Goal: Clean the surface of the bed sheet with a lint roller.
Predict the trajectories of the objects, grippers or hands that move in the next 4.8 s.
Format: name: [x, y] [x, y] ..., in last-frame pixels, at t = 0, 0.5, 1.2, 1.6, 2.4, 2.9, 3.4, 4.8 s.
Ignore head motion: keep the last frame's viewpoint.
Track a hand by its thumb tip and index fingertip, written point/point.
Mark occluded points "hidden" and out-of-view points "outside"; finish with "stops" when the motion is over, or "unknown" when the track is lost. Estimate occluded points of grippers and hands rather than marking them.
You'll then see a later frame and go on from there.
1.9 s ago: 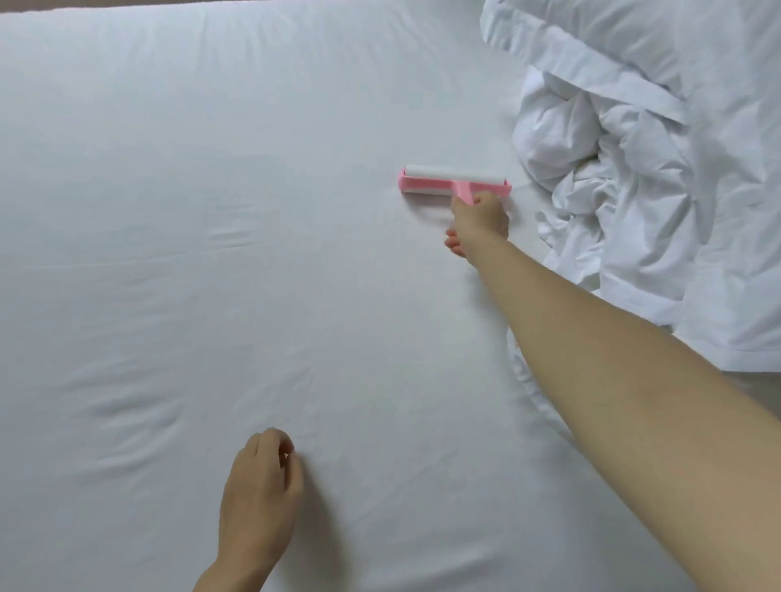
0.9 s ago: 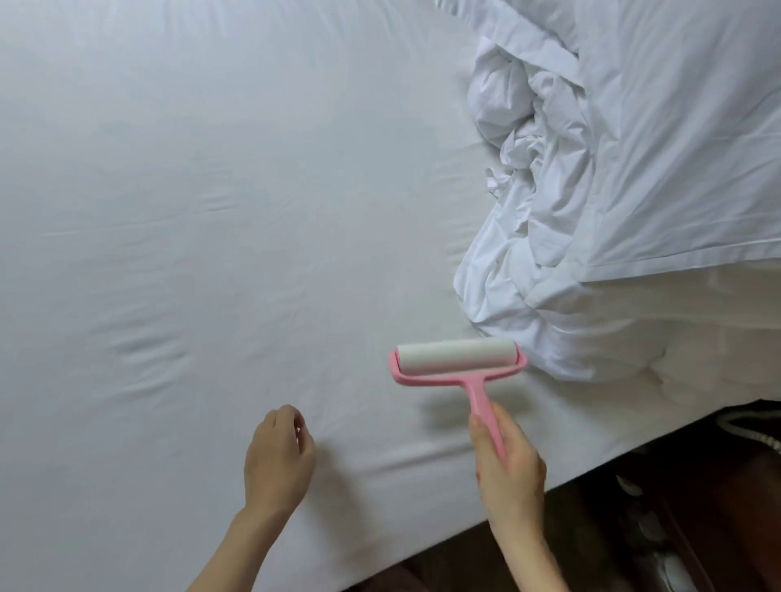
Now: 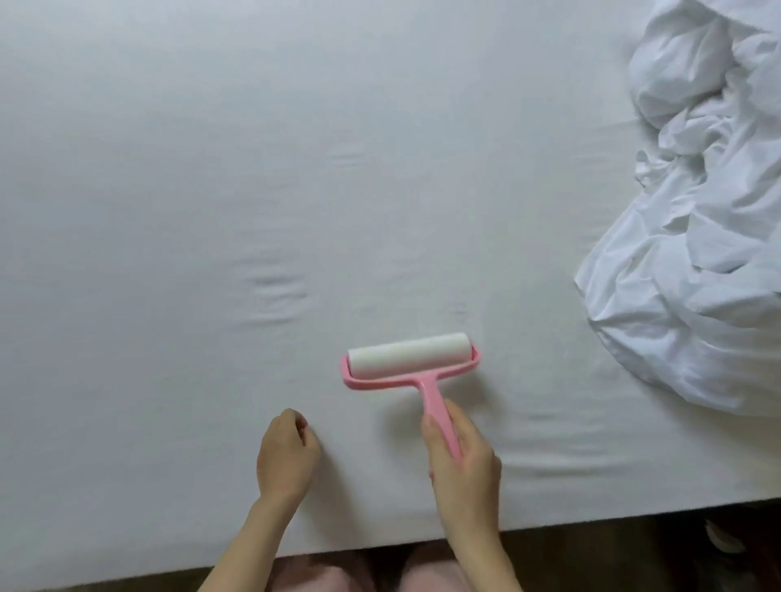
pink lint roller: [417, 371] [285, 128] [310, 390] [282, 380] [313, 498] [390, 271] [436, 582] [140, 372]
left hand: [300, 428]/[305, 431] [196, 385]/[203, 387] [208, 418]/[212, 421] [188, 435]/[192, 439] [216, 439]/[220, 444] [247, 432]/[251, 438] [262, 450]/[265, 455] [55, 387]/[54, 390]
right hand: [425, 421]/[422, 403] [289, 151]/[290, 144] [326, 419]/[323, 386] [284, 419]/[288, 399] [305, 547]/[307, 540] [409, 299]/[397, 292] outside [144, 423]/[136, 399]

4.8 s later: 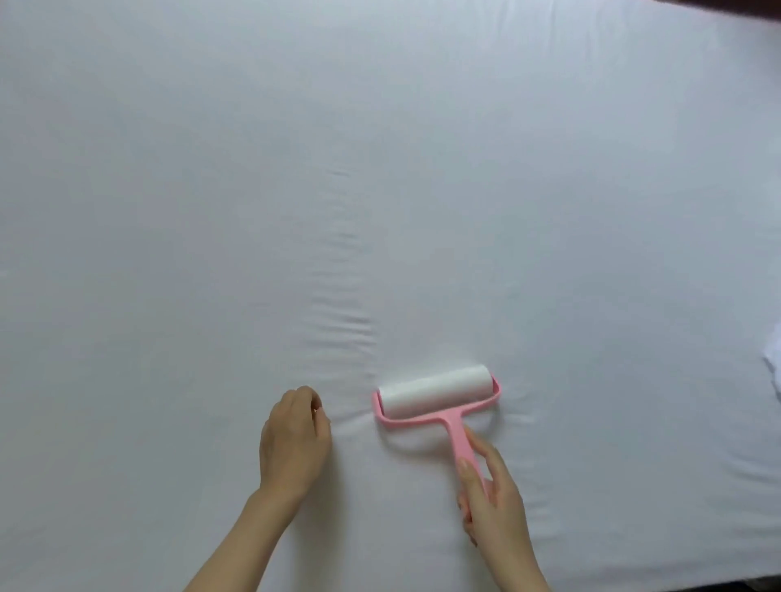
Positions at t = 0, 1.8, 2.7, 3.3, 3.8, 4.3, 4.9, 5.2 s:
pink lint roller: [443, 408] hidden [338, 213] [190, 198] [231, 476] [176, 232] [216, 513] [11, 430]

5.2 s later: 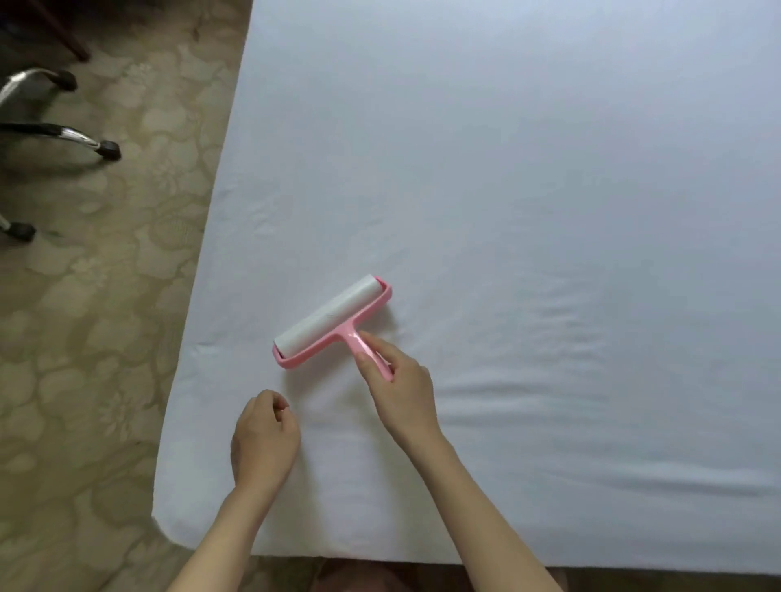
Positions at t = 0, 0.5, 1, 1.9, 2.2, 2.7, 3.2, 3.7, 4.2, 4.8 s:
pink lint roller: [338, 326] [450, 464] [474, 452] [668, 396] [670, 427] [780, 374] [779, 504] outside [624, 313] [576, 413]
left hand: [280, 408]/[286, 412] [305, 483]/[312, 487] [407, 564]/[416, 573] [544, 501]/[552, 507] [551, 488]/[559, 493] [592, 479]/[602, 487] [581, 491]/[592, 499] [570, 484]/[581, 490] [455, 465]/[464, 471] [359, 452]/[365, 458]
right hand: [359, 348]/[356, 330] [484, 500]/[476, 480] [513, 470]/[489, 454] [707, 426]/[677, 410] [711, 477]/[683, 448] outside/[780, 394] outside outside/[779, 379] [641, 345]/[620, 331] [600, 453]/[590, 433]

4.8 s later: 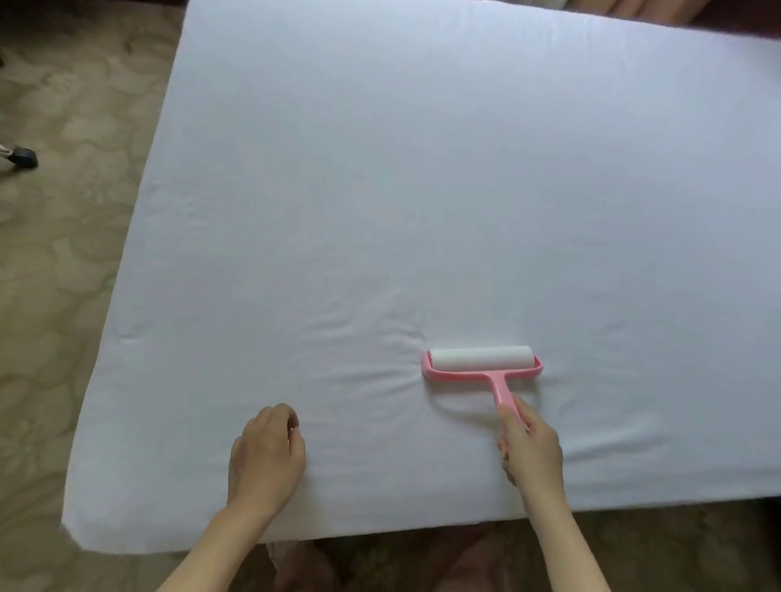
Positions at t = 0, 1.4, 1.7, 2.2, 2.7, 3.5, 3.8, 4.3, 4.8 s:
pink lint roller: [487, 370] [195, 440] [289, 534] outside outside outside outside outside outside
left hand: [290, 427]/[295, 431] [93, 569]/[91, 575] outside outside outside outside outside outside outside
right hand: [506, 402]/[499, 387] [227, 468]/[210, 465] [317, 567]/[297, 559] [17, 407]/[3, 405] outside outside outside outside outside

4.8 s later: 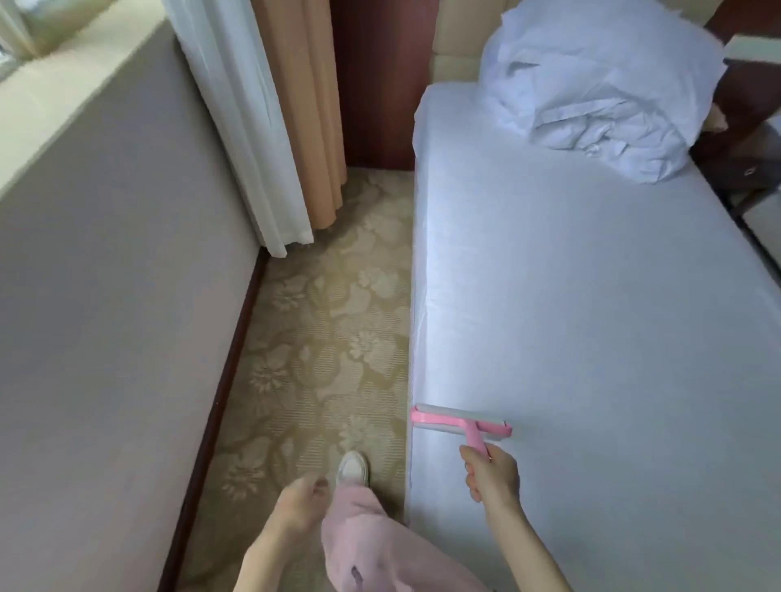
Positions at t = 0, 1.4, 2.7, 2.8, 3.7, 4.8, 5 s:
pink lint roller: [464, 424] [528, 268] [575, 294] [593, 281] [647, 266] [595, 241] [540, 234]
left hand: [326, 487]/[331, 488] [475, 224]/[493, 223] [522, 260]/[527, 260] [523, 258]/[527, 258] [520, 237]/[520, 241] [498, 216]/[501, 219] [491, 213]/[494, 216]
right hand: [466, 456]/[473, 463] [509, 269]/[508, 271] [551, 296]/[577, 290] [573, 284]/[594, 281] [634, 266]/[646, 270] [580, 244]/[595, 246] [520, 238]/[543, 227]

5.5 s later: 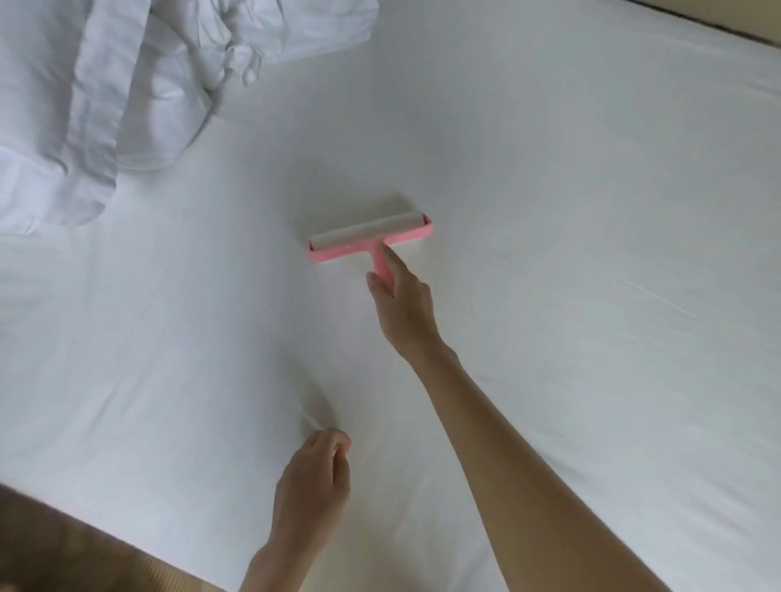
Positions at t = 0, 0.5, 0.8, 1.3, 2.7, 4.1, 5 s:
pink lint roller: [372, 240] [416, 409] [383, 258] outside outside outside hidden
left hand: [336, 449]/[350, 447] [330, 472]/[344, 471] [344, 471]/[360, 469] [398, 483]/[427, 488] outside outside outside
right hand: [377, 273]/[379, 236] [418, 462]/[418, 403] [389, 290]/[391, 250] outside outside outside unknown

